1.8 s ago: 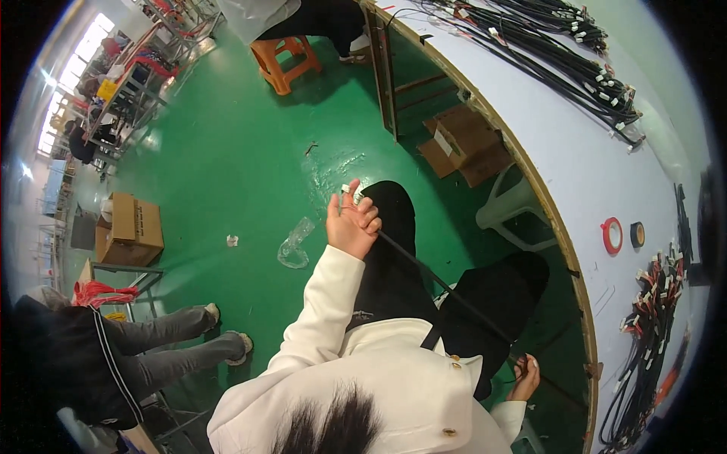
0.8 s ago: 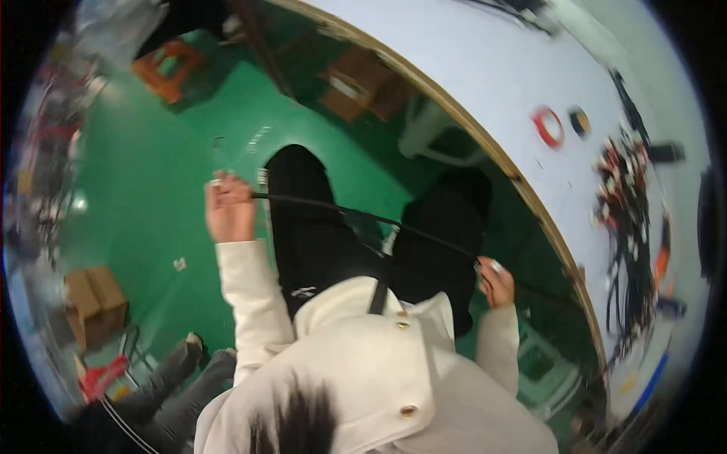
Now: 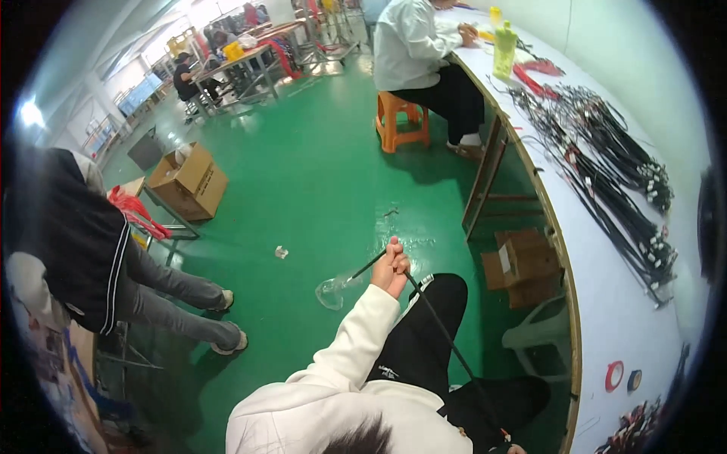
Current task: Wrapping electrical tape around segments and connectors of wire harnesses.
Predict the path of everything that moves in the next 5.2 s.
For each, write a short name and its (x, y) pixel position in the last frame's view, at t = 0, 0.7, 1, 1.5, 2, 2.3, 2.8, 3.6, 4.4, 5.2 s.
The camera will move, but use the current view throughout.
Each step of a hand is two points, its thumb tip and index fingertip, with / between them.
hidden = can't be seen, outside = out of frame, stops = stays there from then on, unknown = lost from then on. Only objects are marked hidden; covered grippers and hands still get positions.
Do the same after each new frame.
black wire harness with white connectors: (437, 321) (435, 238) (496, 324) (515, 370) (512, 372) (514, 374) (501, 381) (505, 388) (499, 380) (503, 381)
black tape roll: (635, 380) (635, 380) (635, 380) (635, 380) (635, 380) (635, 380) (635, 380) (635, 380) (635, 380) (612, 404)
left hand: (385, 242)/(394, 237) (473, 247)/(472, 257) (511, 339)/(515, 346) (511, 367)/(508, 372) (508, 375)/(501, 383) (508, 379)/(501, 386) (497, 380)/(497, 386) (494, 390)/(500, 391) (493, 382)/(487, 391) (497, 380)/(501, 388)
right hand: (514, 447)/(516, 445) (501, 340)/(500, 329) (517, 337)/(519, 330) (523, 361)/(525, 361) (517, 367)/(518, 373) (522, 369)/(519, 372) (523, 381)/(508, 380) (511, 389)/(509, 389) (527, 393)/(529, 389) (602, 408)/(615, 385)

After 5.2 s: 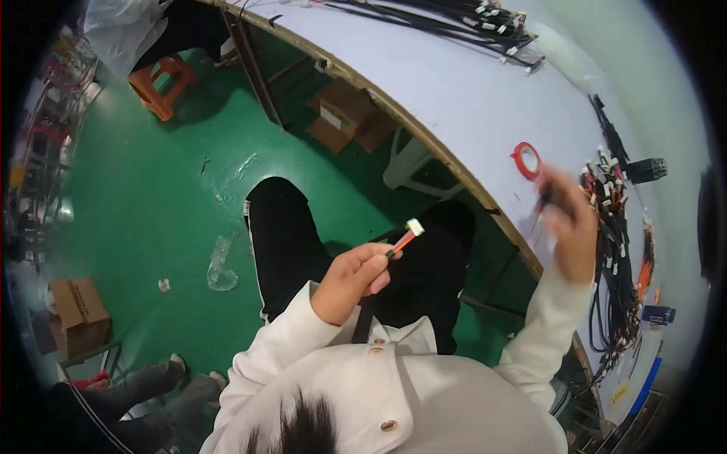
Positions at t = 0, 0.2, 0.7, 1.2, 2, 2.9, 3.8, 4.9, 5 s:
black wire harness with white connectors: (392, 252) (397, 260) (409, 273) (403, 278) (399, 264) (406, 278) (390, 266) (366, 213) (372, 214)
black tape roll: (553, 197) (416, 285) (407, 271) (406, 275) (406, 288) (398, 268) (387, 246) hidden hidden
left hand: (383, 257)/(398, 258) (390, 260)/(401, 247) (402, 276)/(402, 247) (395, 282)/(396, 260) (388, 272)/(388, 265) (390, 280)/(388, 301) (382, 274)/(377, 277) (348, 230)/(359, 234) (353, 232)/(366, 236)
right hand: (543, 213)/(539, 175) (416, 295)/(404, 281) (423, 267)/(401, 257) (422, 280)/(404, 252) (422, 301)/(406, 300) (405, 292)/(400, 247) (407, 307)/(392, 302) (520, 222)/(522, 217) (536, 208)/(538, 204)

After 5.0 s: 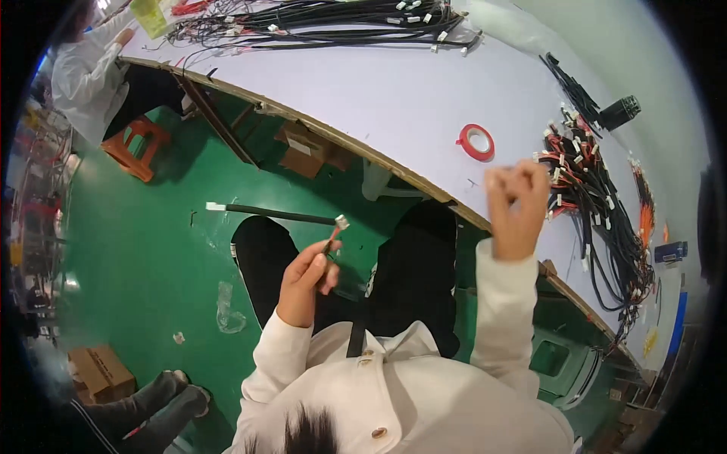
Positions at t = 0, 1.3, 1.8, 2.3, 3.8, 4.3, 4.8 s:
black wire harness with white connectors: (333, 235) (333, 245) (351, 263) (371, 265) (364, 274) (365, 266) (359, 260)
left hand: (318, 256)/(333, 256) (349, 251)/(360, 256) (360, 275)/(359, 254) (368, 275)/(367, 258) (359, 289)/(364, 261) (351, 280)/(360, 254) (351, 271)/(348, 266)
right hand: (492, 188)/(494, 184) (345, 238)/(347, 233) (352, 261)/(348, 251) (377, 259)/(369, 251) (380, 252)/(369, 253) (379, 252)/(371, 252) (432, 200)/(431, 169)

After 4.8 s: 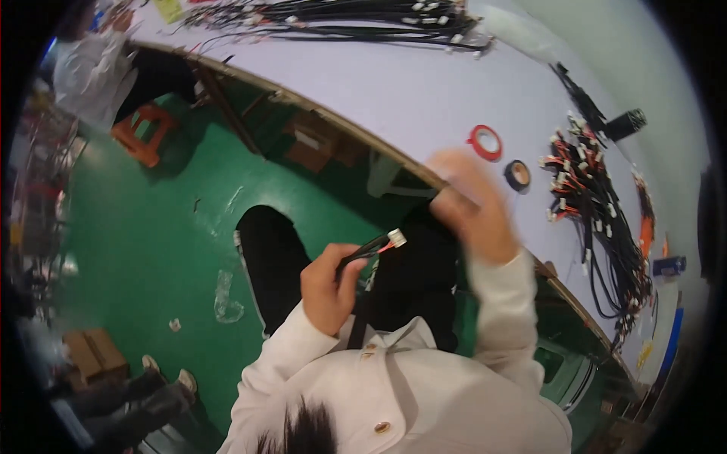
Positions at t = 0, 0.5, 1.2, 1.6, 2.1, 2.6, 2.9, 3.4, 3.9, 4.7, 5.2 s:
black wire harness with white connectors: (366, 250) (358, 242) (383, 278) (381, 279) (382, 280) (382, 281) (384, 283) (372, 266) (373, 262) (364, 271) (358, 271)
red tape roll: (486, 142) (471, 177) (374, 263) (372, 259) (370, 261) (369, 264) (369, 264) (381, 284) (380, 288) (379, 248) (378, 249)
left hand: (358, 260)/(355, 255) (353, 256)/(354, 247) (375, 289)/(356, 237) (374, 290)/(356, 241) (374, 291)/(355, 244) (373, 293)/(356, 249) (373, 293)/(357, 251) (363, 286)/(352, 261) (347, 278)/(351, 265) (347, 281)/(354, 273) (348, 282)/(352, 271)
right hand: (441, 194)/(442, 165) (461, 202)/(458, 161) (383, 299)/(371, 248) (383, 300)/(370, 263) (379, 305)/(372, 274) (379, 309)/(374, 275) (384, 309)/(375, 280) (378, 306)/(373, 252) (382, 305)/(373, 266) (382, 285)/(384, 262) (378, 277)/(381, 260)

